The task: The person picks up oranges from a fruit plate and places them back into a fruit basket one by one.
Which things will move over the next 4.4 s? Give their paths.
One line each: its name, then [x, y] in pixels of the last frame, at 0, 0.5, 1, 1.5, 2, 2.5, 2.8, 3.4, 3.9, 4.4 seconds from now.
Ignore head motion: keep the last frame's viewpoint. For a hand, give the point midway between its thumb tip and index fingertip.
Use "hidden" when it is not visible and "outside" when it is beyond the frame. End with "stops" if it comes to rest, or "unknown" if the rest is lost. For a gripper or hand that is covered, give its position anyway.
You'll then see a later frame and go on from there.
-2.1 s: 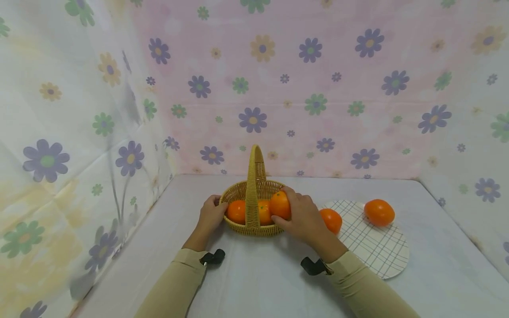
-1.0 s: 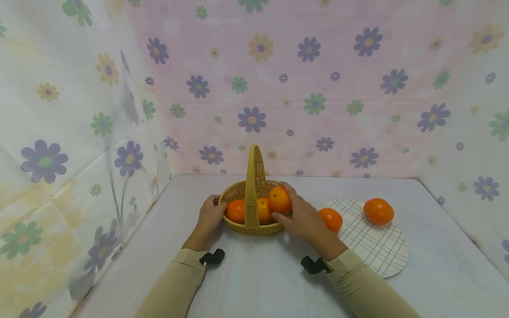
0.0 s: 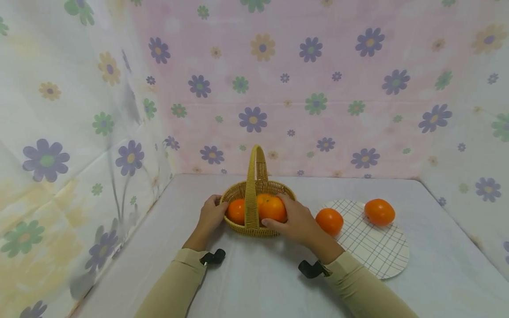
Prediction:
orange: [263, 204] [250, 194] [254, 197] stops
right hand: [262, 211] [262, 217] [261, 217] [262, 221] [262, 223] [264, 221] [265, 218] [269, 216] [281, 212] [298, 213]

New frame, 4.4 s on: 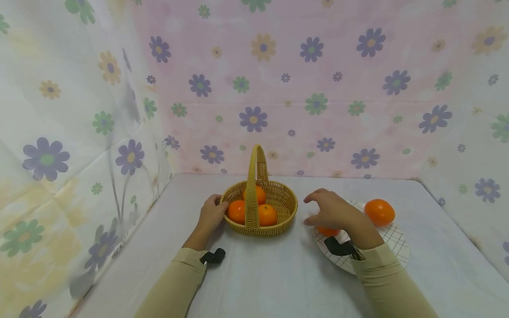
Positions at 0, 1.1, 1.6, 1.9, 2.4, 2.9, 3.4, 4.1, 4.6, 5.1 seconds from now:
orange: [328, 223] [327, 222] [326, 216] [324, 211] [321, 205] [319, 201] [314, 198] [307, 194] [300, 194] [290, 197]
right hand: [299, 213] [315, 222] [315, 215] [313, 209] [311, 204] [309, 200] [305, 196] [298, 192] [293, 193] [284, 198]

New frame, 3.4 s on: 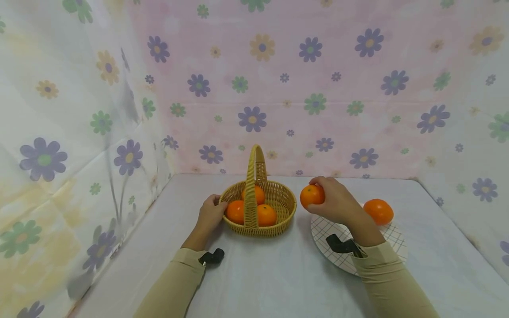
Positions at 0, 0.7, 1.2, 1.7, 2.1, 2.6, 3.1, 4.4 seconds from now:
orange: [313, 198] [306, 194] [298, 194] [289, 197] [286, 199] [283, 201] [282, 201] [280, 206]
right hand: [304, 196] [297, 192] [292, 193] [283, 198] [279, 199] [277, 200] stops

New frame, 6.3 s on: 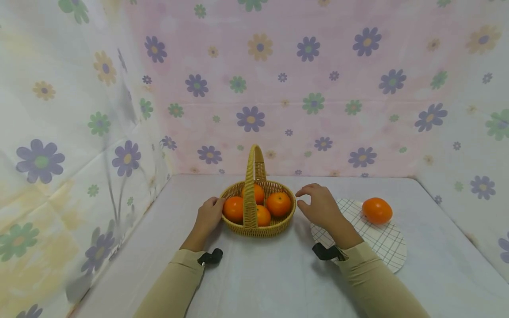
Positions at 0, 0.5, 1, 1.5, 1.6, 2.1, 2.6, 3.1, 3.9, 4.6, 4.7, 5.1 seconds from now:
orange: [377, 211] [377, 211] [377, 211] [377, 211] [377, 211] [366, 211] [351, 207] [342, 197] [325, 190] [288, 188] [283, 187] [271, 189]
right hand: [292, 198] [316, 190] [332, 191] [348, 200] [351, 202] [353, 208] [338, 205] [331, 194] [315, 186] [279, 183] [274, 183] [262, 185]

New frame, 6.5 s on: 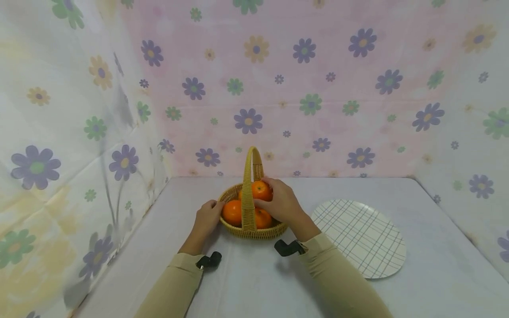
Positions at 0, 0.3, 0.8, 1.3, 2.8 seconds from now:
right hand: [252, 189] [254, 189] [256, 192] [263, 187] [280, 175]

